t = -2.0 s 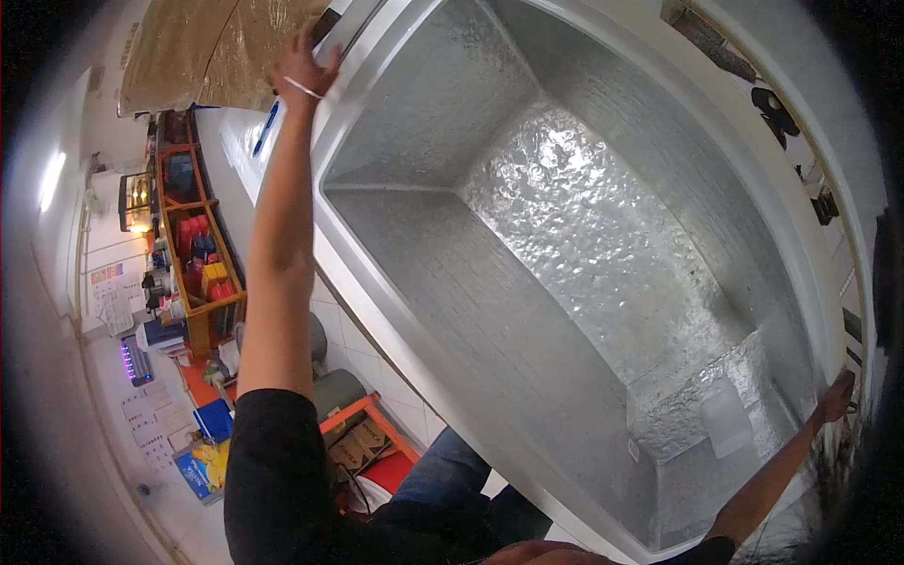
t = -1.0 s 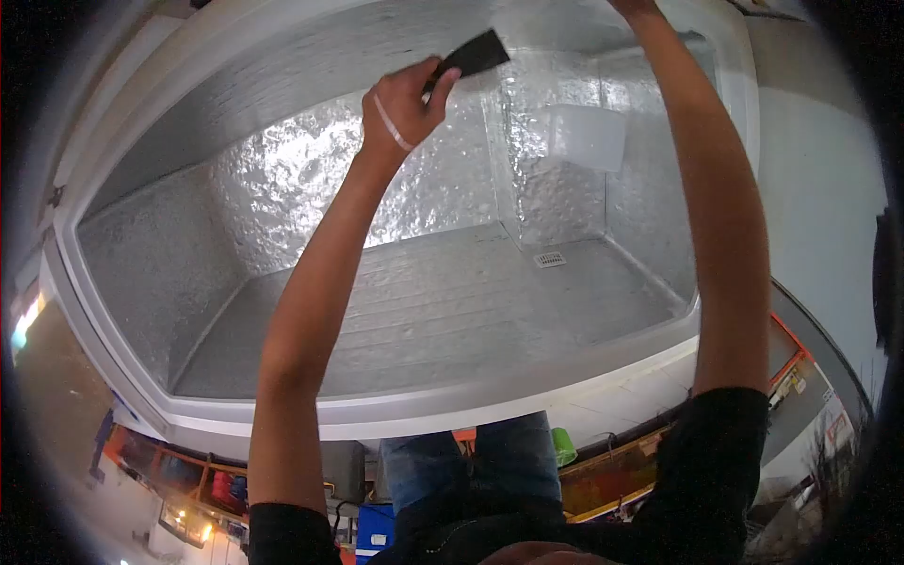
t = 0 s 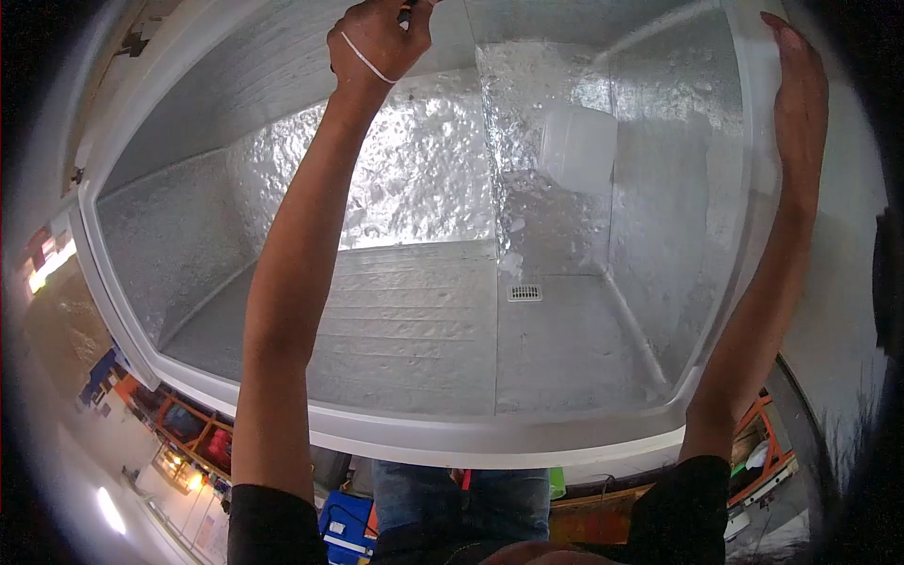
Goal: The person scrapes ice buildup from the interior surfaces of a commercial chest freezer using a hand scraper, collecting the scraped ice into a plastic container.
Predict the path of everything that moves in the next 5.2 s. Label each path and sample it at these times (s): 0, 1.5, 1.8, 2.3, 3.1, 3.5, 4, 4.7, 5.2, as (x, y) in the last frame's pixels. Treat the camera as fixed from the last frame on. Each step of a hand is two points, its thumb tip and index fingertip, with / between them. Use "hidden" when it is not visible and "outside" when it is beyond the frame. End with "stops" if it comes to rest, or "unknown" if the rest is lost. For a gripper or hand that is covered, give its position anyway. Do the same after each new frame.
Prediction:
scraper with black and yellow handle: (407, 13) (405, 2) outside outside outside outside outside outside outside

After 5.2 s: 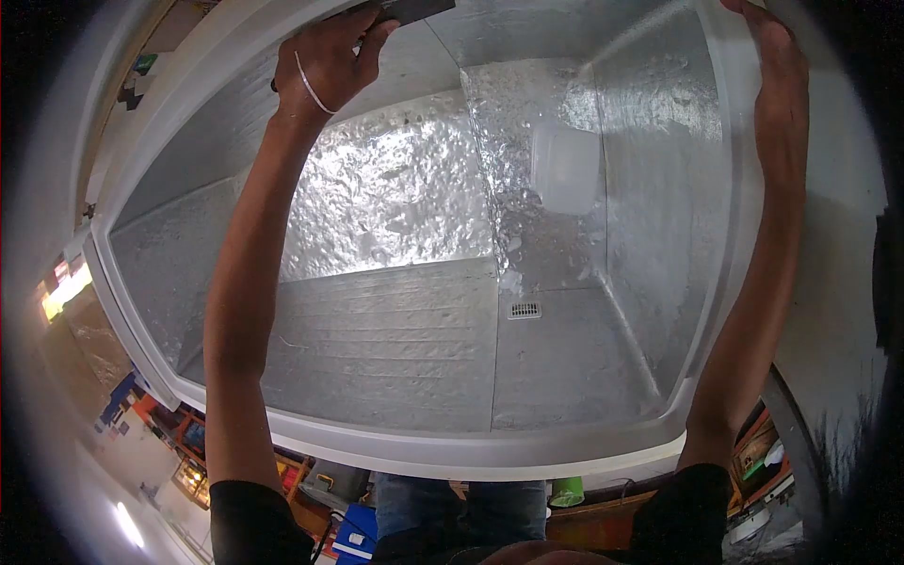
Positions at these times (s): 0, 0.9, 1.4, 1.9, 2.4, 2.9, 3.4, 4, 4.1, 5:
scraper with black and yellow handle: (384, 16) (389, 17) (389, 14) (418, 19) (479, 111) (510, 55) (460, 5) outside outside (479, 8)
left hand: (392, 28)/(370, 22) (392, 27)/(369, 22) (392, 27)/(372, 19) (427, 31)/(410, 13) (471, 131)/(471, 113) outside outside outside outside outside
right hand: (780, 30)/(738, 8) outside outside (536, 13)/(554, 7) (508, 91)/(481, 86) (498, 52)/(539, 31) outside outside outside outside

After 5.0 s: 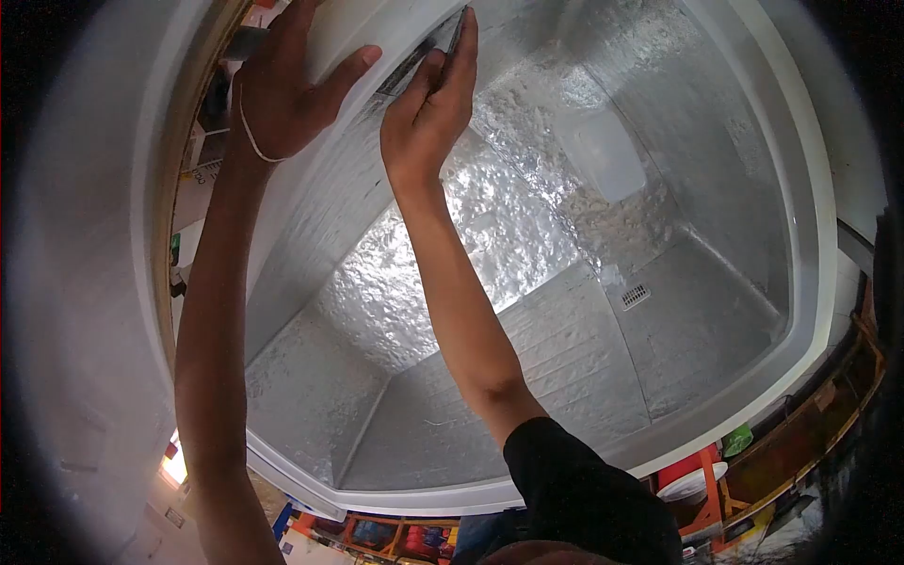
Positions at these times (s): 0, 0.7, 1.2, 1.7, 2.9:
scraper with black and yellow handle: (445, 68) (472, 82) (547, 144) (529, 70) (539, 237)
flat white chunk of ice: hidden (552, 25) (682, 214) stops
right hand: (431, 58)/(473, 18) (491, 64)/(505, 52) (547, 120)/(559, 115) (516, 82)/(515, 44) (534, 242)/(526, 217)

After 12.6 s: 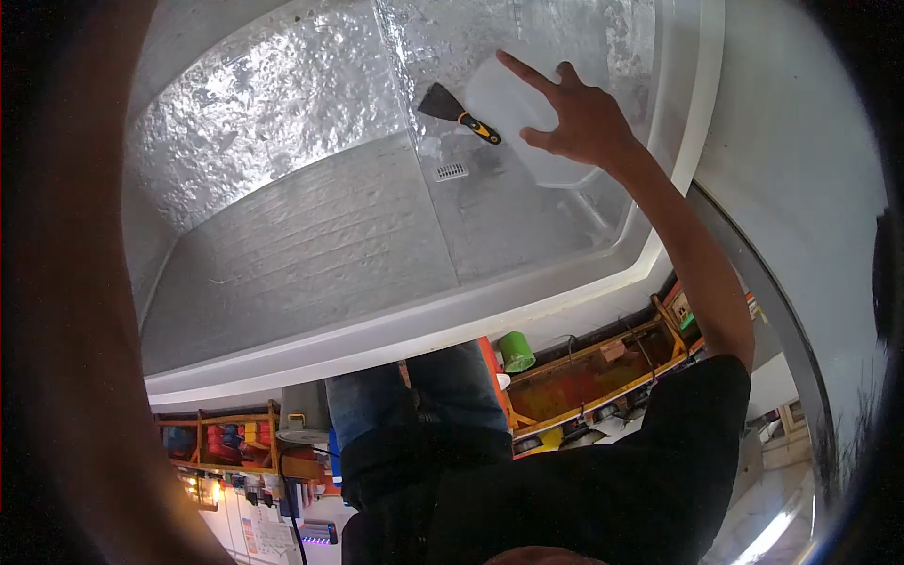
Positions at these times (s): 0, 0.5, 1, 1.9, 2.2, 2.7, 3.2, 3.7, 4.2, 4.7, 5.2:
translucent plastic container: hidden hidden hidden (685, 221) (687, 217) (676, 201) (605, 183) (395, 217) (199, 199) (342, 134) (433, 156)

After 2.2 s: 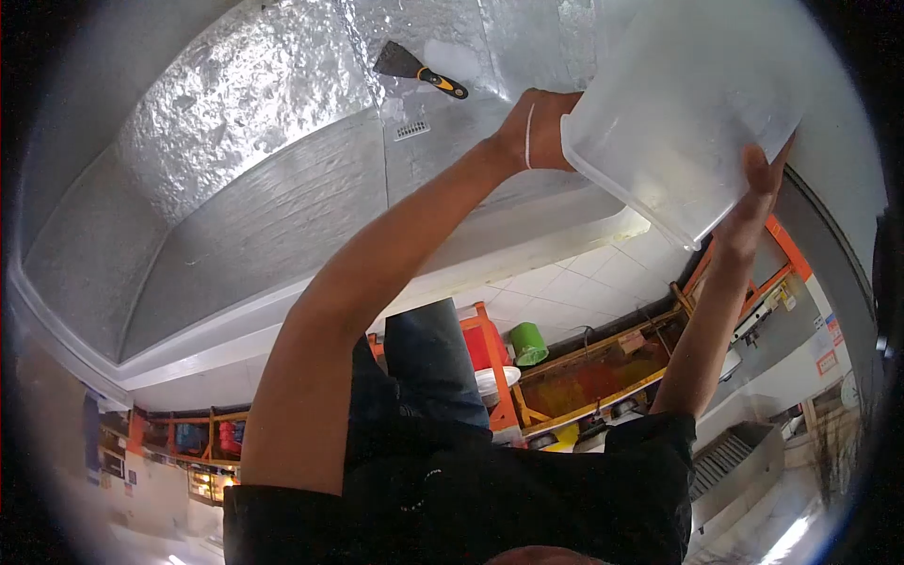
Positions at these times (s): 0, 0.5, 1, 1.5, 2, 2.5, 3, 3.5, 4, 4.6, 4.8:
translucent plastic container: (681, 120) (660, 100) (536, 66) (300, 160) (178, 186) (309, 110) (366, 102) (449, 37) outside (321, 127) (250, 142)
left hand: (597, 167)/(601, 127) (567, 175)/(562, 135) (413, 86)/(402, 43) (287, 206)/(259, 139) (205, 171)/(188, 144) (307, 130)/(300, 95) (358, 137)/(347, 81) (510, 34)/outside (523, 15)/outside (360, 152)/(392, 58) (265, 158)/(273, 90)
right hand: (745, 144)/(775, 101) (723, 98)/(754, 60) (578, 64)/(631, 13) (390, 118)/(405, 103) (552, 226)/(556, 208) (548, 214)/(548, 207) (538, 194)/(540, 196) (551, 196)/(550, 201) stops

